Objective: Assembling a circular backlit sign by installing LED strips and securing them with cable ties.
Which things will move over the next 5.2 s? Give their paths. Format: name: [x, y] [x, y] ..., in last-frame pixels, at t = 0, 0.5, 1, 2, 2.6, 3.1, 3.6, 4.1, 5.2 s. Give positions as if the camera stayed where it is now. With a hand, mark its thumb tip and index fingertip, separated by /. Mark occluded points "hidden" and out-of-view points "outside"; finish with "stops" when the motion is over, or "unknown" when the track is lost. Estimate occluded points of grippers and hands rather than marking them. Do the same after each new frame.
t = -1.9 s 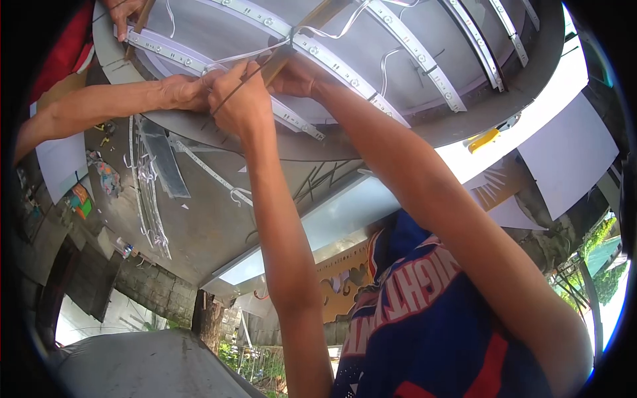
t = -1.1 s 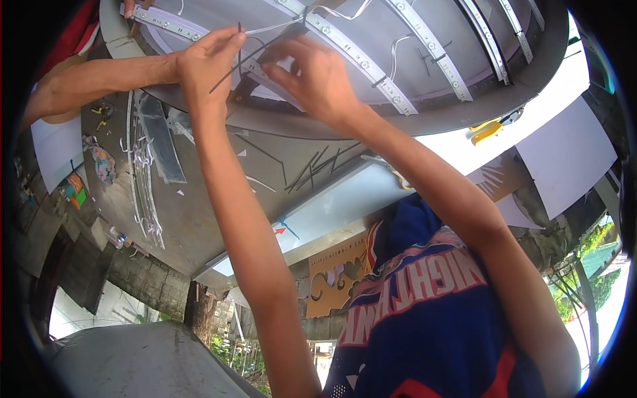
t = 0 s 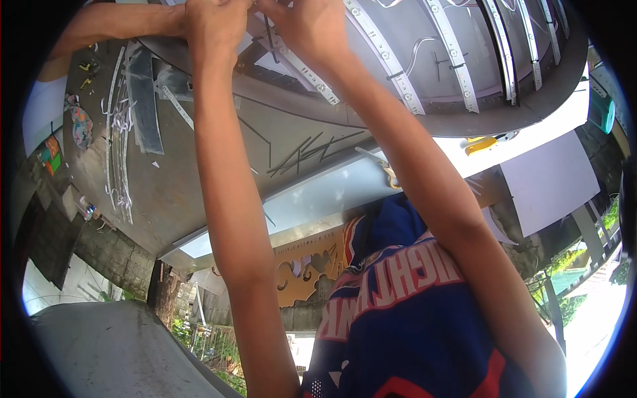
black cable tie: [270, 35] [267, 28] [267, 38] [273, 28] [278, 26] [279, 24] [274, 17] [273, 21] outside
left hand: outside outside outside outside outside outside outside outside [192, 62]/[165, 53]
right hand: outside outside [279, 11]/[285, 12] [290, 25]/[292, 22] [287, 4]/[292, 5] [285, 9]/outside [292, 14]/[301, 3] [285, 5]/[295, 9] [394, 174]/[399, 160]

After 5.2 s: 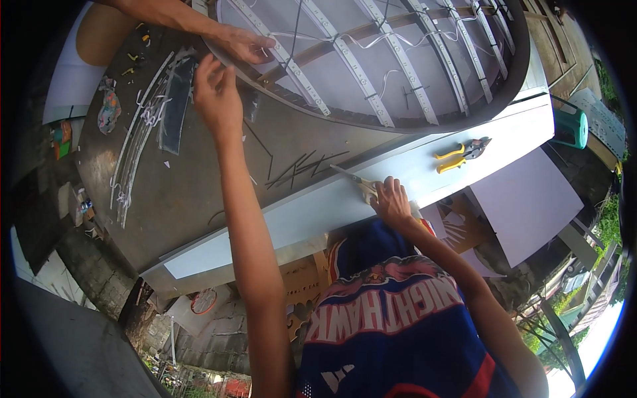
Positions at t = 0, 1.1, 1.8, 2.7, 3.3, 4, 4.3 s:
short black cable tie offcut: [259, 139] [259, 139] [259, 139] [259, 139] [259, 139] [263, 146] [268, 160]
left hand: [230, 72]/[212, 61] [292, 194]/[279, 186] [296, 185]/[285, 178] [296, 173]/[294, 169] [263, 155]/[260, 154] [268, 146]/[265, 149] [223, 100]/[219, 103]
right hand: [373, 200]/[377, 186] [318, 89]/[316, 85] [312, 85]/[308, 85] [318, 83]/[313, 84] [313, 83]/[311, 84] stops

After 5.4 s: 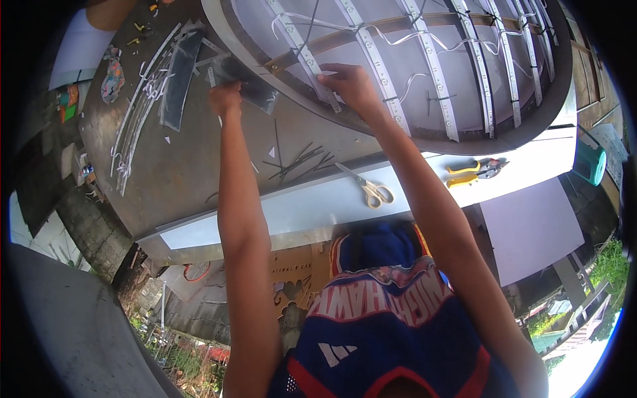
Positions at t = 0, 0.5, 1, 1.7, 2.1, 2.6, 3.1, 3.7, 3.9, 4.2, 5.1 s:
black cable tie: hidden hidden hidden [217, 107] [290, 63] hidden hidden hidden [253, 32] [268, 47] [300, 82]
left hand: [240, 79]/[235, 85] [237, 87]/[240, 89] [234, 98]/[236, 101] [217, 116]/[227, 119] [278, 75]/[280, 72] [286, 75]/[285, 74] [282, 79]/[280, 77] [291, 60]/[291, 61] [261, 39]/[266, 41] [284, 75]/[274, 74] [287, 84]/[286, 81]
right hand: [319, 77]/[323, 67] [314, 77]/[319, 68] [316, 78]/[319, 70] [321, 83]/[324, 74] [329, 68]/[325, 68] [316, 76]/[314, 77] [310, 80]/[310, 85] [313, 79]/[311, 82] [313, 81]/[311, 84] [309, 79]/[310, 84] [320, 72]/[312, 72]

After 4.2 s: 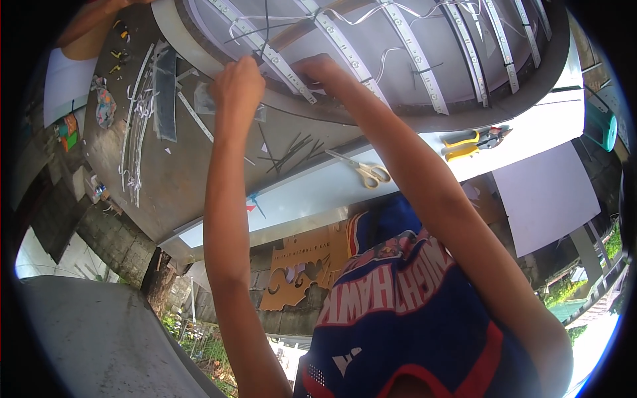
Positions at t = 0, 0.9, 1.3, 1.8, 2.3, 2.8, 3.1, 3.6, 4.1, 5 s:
black cable tie: [234, 52] [278, 76] [289, 75] [277, 76] [258, 105] [283, 66] [290, 67] [290, 68] [288, 69] [297, 68]
left hand: [259, 73]/[249, 74] [264, 81]/[264, 78] [280, 82]/[280, 70] [252, 63]/[256, 60] [255, 100]/[266, 96] [275, 71]/[273, 73] [285, 68]/[279, 71] [284, 69]/[279, 72] [283, 69]/[279, 71] [294, 62]/[292, 58]
right hand: [288, 70]/[290, 74] [296, 61]/[290, 63] [301, 60]/[294, 63] [294, 60]/[290, 60] [291, 67]/[286, 68] [292, 71]/[291, 65] [296, 71]/[294, 65] [294, 71]/[293, 65] [298, 63]/[293, 62] [301, 62]/[294, 63]

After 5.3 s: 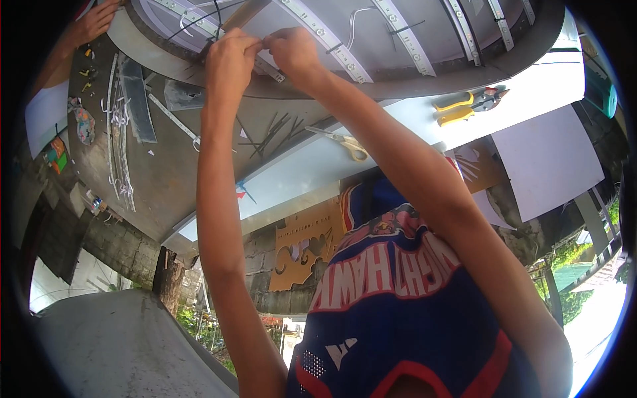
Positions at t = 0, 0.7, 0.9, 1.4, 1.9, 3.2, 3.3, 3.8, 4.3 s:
cream-handled scissors: [345, 142] [345, 142] [345, 142] [345, 142] [345, 142] [345, 142] [345, 142] [349, 139] [351, 156]
left hand: [258, 42]/[259, 37] [230, 34]/[232, 27] [251, 39]/[252, 31] [245, 40]/[245, 36] [252, 44]/[250, 40] [253, 47]/[254, 38] [254, 45]/[255, 36] [247, 18]/[248, 13] [268, 28]/[265, 21]
right hand: [264, 43]/[265, 46] [273, 33]/[277, 27] [271, 33]/[276, 24] [276, 33]/[281, 21] [281, 32]/[282, 20] [264, 27]/[274, 15] [268, 25]/[276, 13] [365, 162]/[367, 149] [361, 173]/[363, 161]

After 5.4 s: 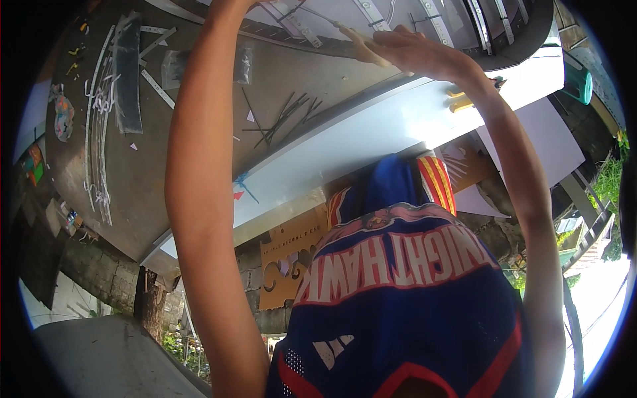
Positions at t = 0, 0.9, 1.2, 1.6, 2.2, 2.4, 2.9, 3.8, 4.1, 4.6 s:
cream-handled scissors: [356, 40] [338, 40] [347, 34] [375, 29] [379, 7] outside outside outside outside outside
black cable tie: [290, 13] [293, 12] [294, 12] [311, 11] stops
left hand: outside outside outside outside outside outside outside outside/[352, 5] outside/[357, 13] outside/[364, 16]
right hand: [385, 60]/[364, 51] [351, 42]/[353, 48] [351, 45]/[367, 58] [383, 42]/[358, 29] [393, 48]/[418, 21] [395, 30]/[415, 5] [404, 14]/outside outside outside outside

